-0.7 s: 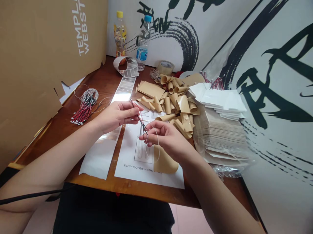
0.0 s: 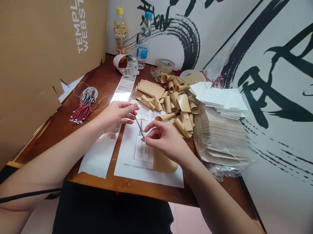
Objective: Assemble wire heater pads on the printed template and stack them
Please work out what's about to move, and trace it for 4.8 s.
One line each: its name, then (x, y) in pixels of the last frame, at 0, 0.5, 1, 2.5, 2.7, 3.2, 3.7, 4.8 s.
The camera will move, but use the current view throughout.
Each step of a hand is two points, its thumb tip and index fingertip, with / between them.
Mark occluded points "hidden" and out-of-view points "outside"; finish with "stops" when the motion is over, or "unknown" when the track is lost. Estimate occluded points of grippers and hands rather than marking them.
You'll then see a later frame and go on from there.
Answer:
left hand: (142, 105)/(138, 111) (136, 103)/(137, 106) (137, 103)/(135, 104) (137, 105)/(133, 105) (139, 107)/(134, 107) (147, 114)/(139, 113) (146, 113)/(142, 113) (149, 119)/(143, 124)
right hand: (143, 141)/(145, 134) (140, 138)/(144, 131) (141, 137)/(143, 123) (138, 145)/(138, 134) (141, 143)/(138, 137) (135, 136)/(142, 138) (140, 135)/(142, 137) (143, 131)/(146, 132)

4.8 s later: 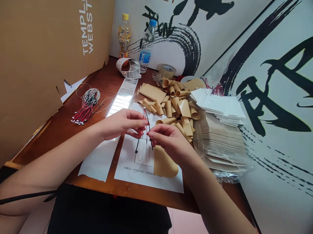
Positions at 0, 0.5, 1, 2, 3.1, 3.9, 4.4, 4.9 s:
left hand: (153, 123)/(146, 128) (154, 122)/(145, 126) (153, 121)/(153, 121) (150, 117)/(142, 118) (141, 120)/(143, 122) stops
right hand: (147, 135)/(149, 136) (148, 133)/(150, 136) (148, 136)/(150, 139) (146, 127)/(142, 137) (144, 130)/(149, 128) (152, 128)/(150, 132) (166, 133)/(159, 126) (163, 127)/(165, 125)

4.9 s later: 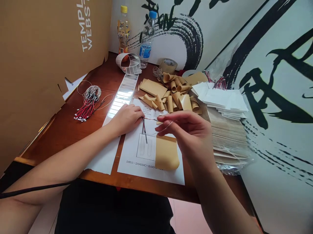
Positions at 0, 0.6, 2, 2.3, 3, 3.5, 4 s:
red and black lead with thin white heating wire loop: (149, 124) (154, 124) (157, 119) (158, 118) (157, 116) stops
right hand: (163, 120)/(165, 119) (178, 110)/(171, 113) (185, 107)/(172, 115) (179, 108)/(177, 116) (171, 113)/(170, 111) (162, 119)/(160, 119) (165, 121)/(162, 123)

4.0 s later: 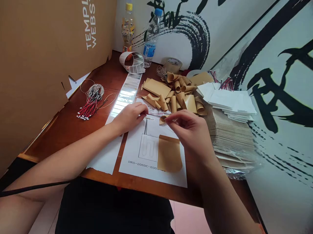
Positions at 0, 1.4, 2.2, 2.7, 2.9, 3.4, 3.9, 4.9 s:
red and black lead with thin white heating wire loop: (158, 117) (153, 122) (148, 127) (147, 127) (147, 127) (147, 125) (146, 130) (147, 132)
left hand: (141, 114)/(145, 115) (145, 115)/(146, 119) (145, 119)/(150, 113) (145, 121)/(146, 123) (145, 120)/(144, 123) (143, 116)/(148, 113) (145, 119)/(147, 121) (149, 122)/(146, 122)
right hand: (169, 122)/(165, 123) (157, 123)/(155, 126) (148, 131)/(147, 136) (145, 132)/(144, 136) (145, 133)/(144, 137) (147, 131)/(146, 135) (145, 138)/(144, 143) (145, 139)/(144, 146)

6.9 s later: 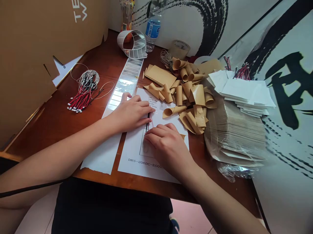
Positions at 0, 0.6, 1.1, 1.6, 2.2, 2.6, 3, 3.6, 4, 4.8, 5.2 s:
left hand: (150, 119)/(152, 112) (150, 118)/(152, 111) (149, 118)/(152, 113) (149, 118)/(153, 112) (150, 117)/(154, 112) (151, 116)/(154, 112) (150, 121)/(154, 110) (149, 118)/(153, 109) (149, 116)/(152, 109) (147, 114)/(151, 110) (147, 113)/(151, 110)
right hand: (149, 135)/(148, 143) (150, 136)/(148, 144) (149, 136)/(148, 144) (152, 135)/(149, 140) (150, 135)/(148, 134) (149, 137)/(148, 135) (161, 121)/(160, 120) (154, 126)/(154, 125) (153, 126)/(154, 127) (161, 153)/(162, 156) (162, 147)/(160, 150)

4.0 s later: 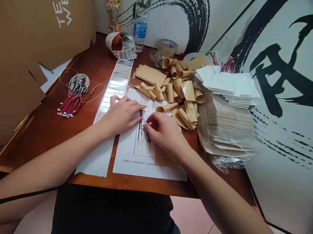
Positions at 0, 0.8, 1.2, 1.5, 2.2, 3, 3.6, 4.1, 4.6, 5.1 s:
left hand: (141, 116)/(144, 109) (139, 114)/(144, 110) (139, 113)/(144, 110) (140, 111)/(143, 110) (143, 118)/(143, 111) (142, 124)/(144, 110) (143, 128)/(144, 110) (143, 132)/(144, 110) (143, 132)/(144, 110) (143, 136)/(144, 110)
right hand: (146, 126)/(147, 126) (155, 152)/(157, 155) (155, 146)/(154, 149) (150, 150)/(146, 148) (149, 152)/(139, 156) (142, 153)/(137, 157) (142, 153)/(138, 157) (142, 154)/(139, 157) (141, 158)/(138, 162) (140, 159)/(137, 163)

